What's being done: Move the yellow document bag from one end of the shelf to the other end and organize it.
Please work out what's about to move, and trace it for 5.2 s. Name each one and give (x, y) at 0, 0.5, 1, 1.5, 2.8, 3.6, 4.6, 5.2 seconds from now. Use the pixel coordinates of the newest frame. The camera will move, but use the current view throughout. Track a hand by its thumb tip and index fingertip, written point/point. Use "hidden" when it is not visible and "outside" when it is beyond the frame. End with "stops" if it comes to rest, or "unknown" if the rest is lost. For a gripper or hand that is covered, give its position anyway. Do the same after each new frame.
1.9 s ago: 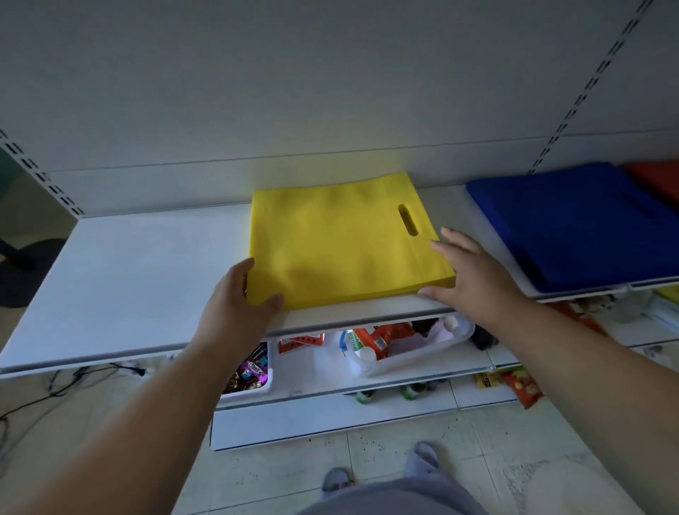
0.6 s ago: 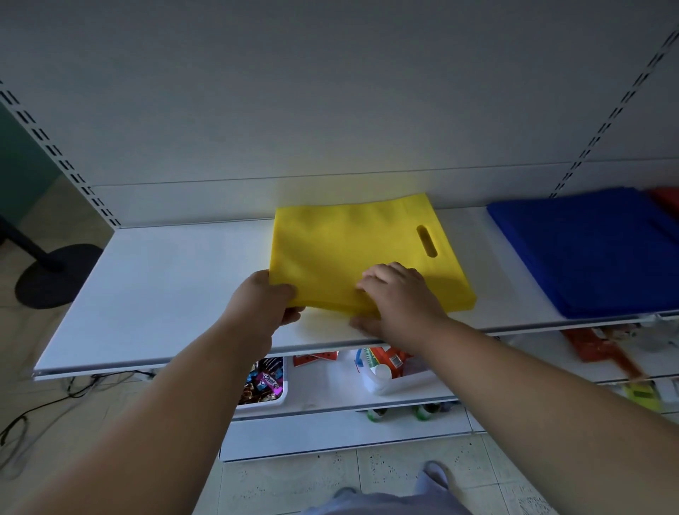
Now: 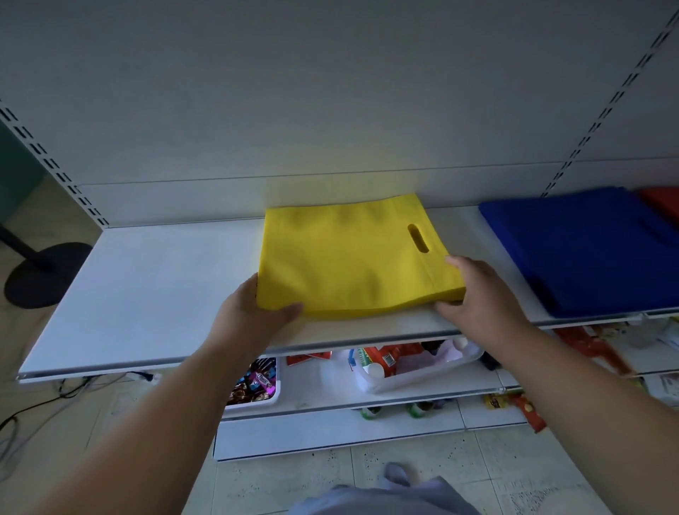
left hand: (296, 304)/(287, 289) (301, 320)/(282, 288) (285, 256)/(277, 273) (271, 251)/(274, 248) (269, 237)/(271, 237) (271, 211)/(260, 202) (265, 238)/(259, 228) (267, 264)/(259, 251)
right hand: (433, 301)/(447, 253) (438, 307)/(446, 254) (431, 239)/(437, 251) (424, 234)/(422, 244) (441, 209)/(421, 223) (433, 182)/(408, 193) (446, 224)/(428, 226) (451, 241)/(437, 232)

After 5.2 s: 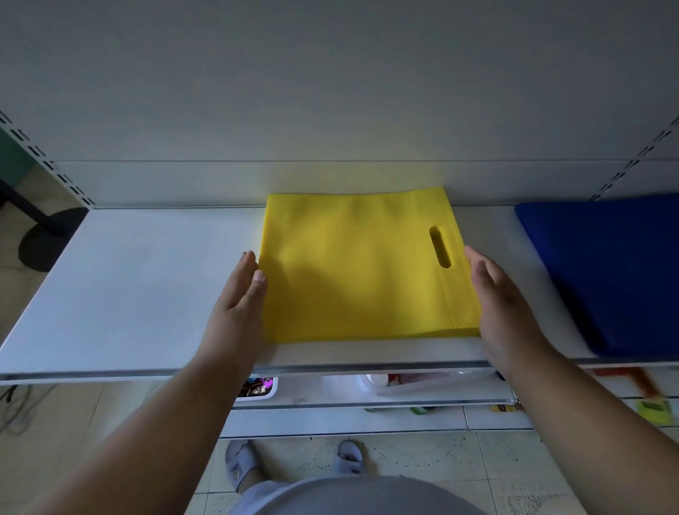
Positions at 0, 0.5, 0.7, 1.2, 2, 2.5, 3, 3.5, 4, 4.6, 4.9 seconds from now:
stack of yellow document bags: (363, 265) (361, 268) (360, 268) (349, 271) (348, 255) (356, 268) (360, 267) stops
left hand: (259, 272)/(252, 252) (250, 268)/(246, 251) (255, 270)/(250, 252) (249, 291)/(232, 280) (261, 293)/(263, 294) (285, 335)/(271, 296) (283, 345)/(270, 294) (267, 273)/(265, 294) (257, 243)/(262, 247) (274, 225)/(262, 207) (273, 226)/(269, 190)
right hand: (482, 259)/(464, 242) (469, 265)/(461, 244) (464, 266)/(460, 243) (390, 302)/(404, 271) (408, 319)/(429, 279) (446, 342)/(456, 267) (452, 334)/(465, 263) (477, 308)/(470, 274) (447, 222)/(441, 224) (459, 191)/(444, 198) (424, 213)/(441, 183)

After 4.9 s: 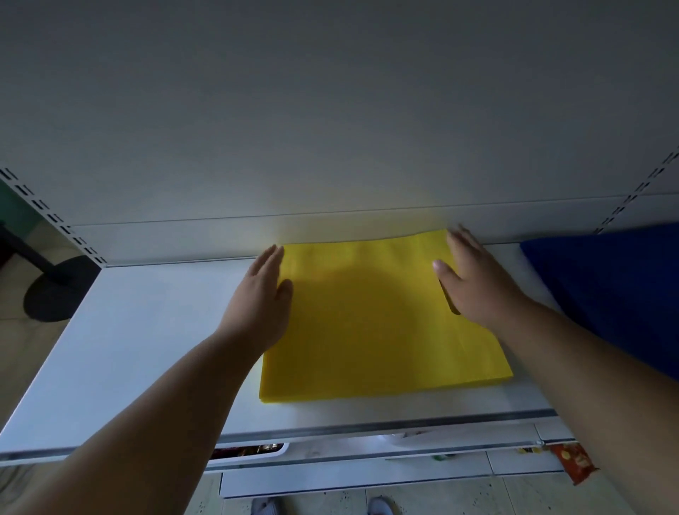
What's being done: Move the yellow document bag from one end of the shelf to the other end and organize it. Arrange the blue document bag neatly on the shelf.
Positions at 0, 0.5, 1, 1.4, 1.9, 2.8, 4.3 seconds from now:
stack of yellow document bags: (375, 316) (366, 319) (365, 322) (362, 320) (370, 313) (371, 312) (356, 313)
left hand: (284, 279)/(279, 243) (325, 279)/(313, 248) (323, 282)/(312, 247) (322, 282)/(312, 248) (331, 321)/(320, 281) (333, 345)/(324, 310) (654, 374)/(617, 340)
right hand: (433, 258)/(447, 227) (334, 277)/(339, 243) (371, 282)/(420, 236) (383, 295)/(405, 260) (341, 339)/(367, 291) (394, 346)/(427, 279) outside

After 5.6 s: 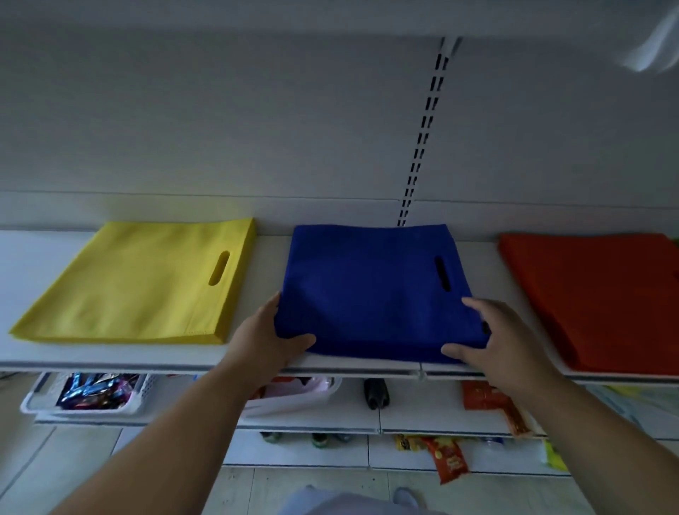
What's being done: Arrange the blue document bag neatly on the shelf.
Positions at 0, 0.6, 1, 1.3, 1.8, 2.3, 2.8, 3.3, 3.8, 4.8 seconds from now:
left hand: (313, 336)/(298, 294) (308, 336)/(295, 296) (315, 344)/(286, 274) (312, 346)/(296, 280) (315, 342)/(292, 285) (294, 312)/(277, 284) (310, 357)/(303, 311) (290, 334)/(283, 280) (306, 348)/(296, 295) (295, 326)/(285, 281)
right hand: (439, 348)/(463, 296) (441, 355)/(456, 297) (426, 358)/(454, 302) (434, 348)/(450, 300) (450, 360)/(455, 324) (446, 335)/(458, 308) (444, 362)/(460, 286) (462, 344)/(461, 306) (450, 357)/(460, 306) (336, 341)/(350, 310)

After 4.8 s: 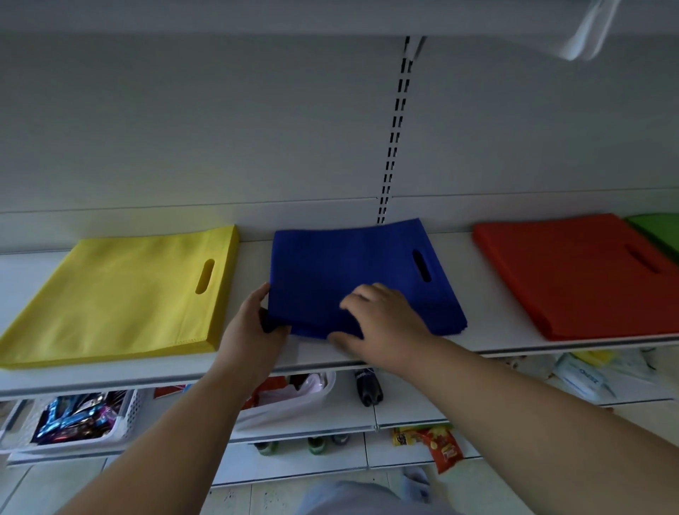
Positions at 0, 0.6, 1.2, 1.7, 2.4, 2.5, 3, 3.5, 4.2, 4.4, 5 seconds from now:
left hand: (288, 324)/(274, 281) (287, 323)/(269, 284) (287, 333)/(270, 285) (290, 339)/(268, 288) (268, 310)/(273, 301) (275, 309)/(280, 304) (286, 314)/(285, 311) (288, 293)/(293, 296) (284, 274)/(275, 261) (276, 278)/(266, 262) (275, 281)/(249, 265)
right hand: (329, 333)/(340, 304) (328, 321)/(318, 311) (318, 329)/(323, 318) (341, 355)/(326, 339) (428, 321)/(437, 294) (426, 321)/(432, 302) (429, 314)/(440, 276) (425, 272)/(429, 275) (426, 251)/(426, 247) (433, 260)/(437, 252) (438, 251)/(434, 243)

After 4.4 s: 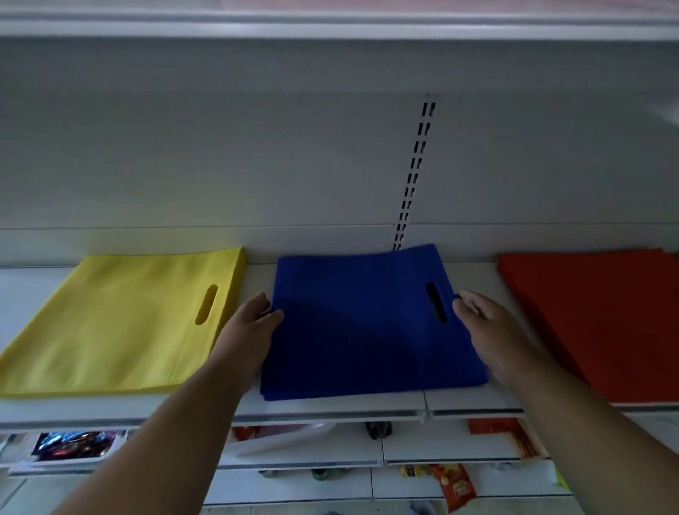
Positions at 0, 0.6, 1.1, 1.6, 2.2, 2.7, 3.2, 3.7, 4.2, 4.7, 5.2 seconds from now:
left hand: (280, 313)/(271, 293) (278, 317)/(252, 295) (276, 317)/(258, 298) (286, 323)/(266, 300) (278, 324)/(265, 305) (272, 332)/(262, 311) (298, 392)/(279, 328) (291, 386)/(281, 331) (286, 390)/(273, 329) (272, 368)/(277, 349) (279, 352)/(280, 348)
right hand: (453, 300)/(458, 288) (460, 291)/(455, 279) (459, 292)/(455, 279) (464, 288)/(460, 278) (466, 295)/(457, 289) (454, 305)/(455, 288) (439, 391)/(449, 321) (446, 387)/(449, 327) (430, 384)/(435, 331) (322, 398)/(336, 366) (308, 397)/(329, 365)

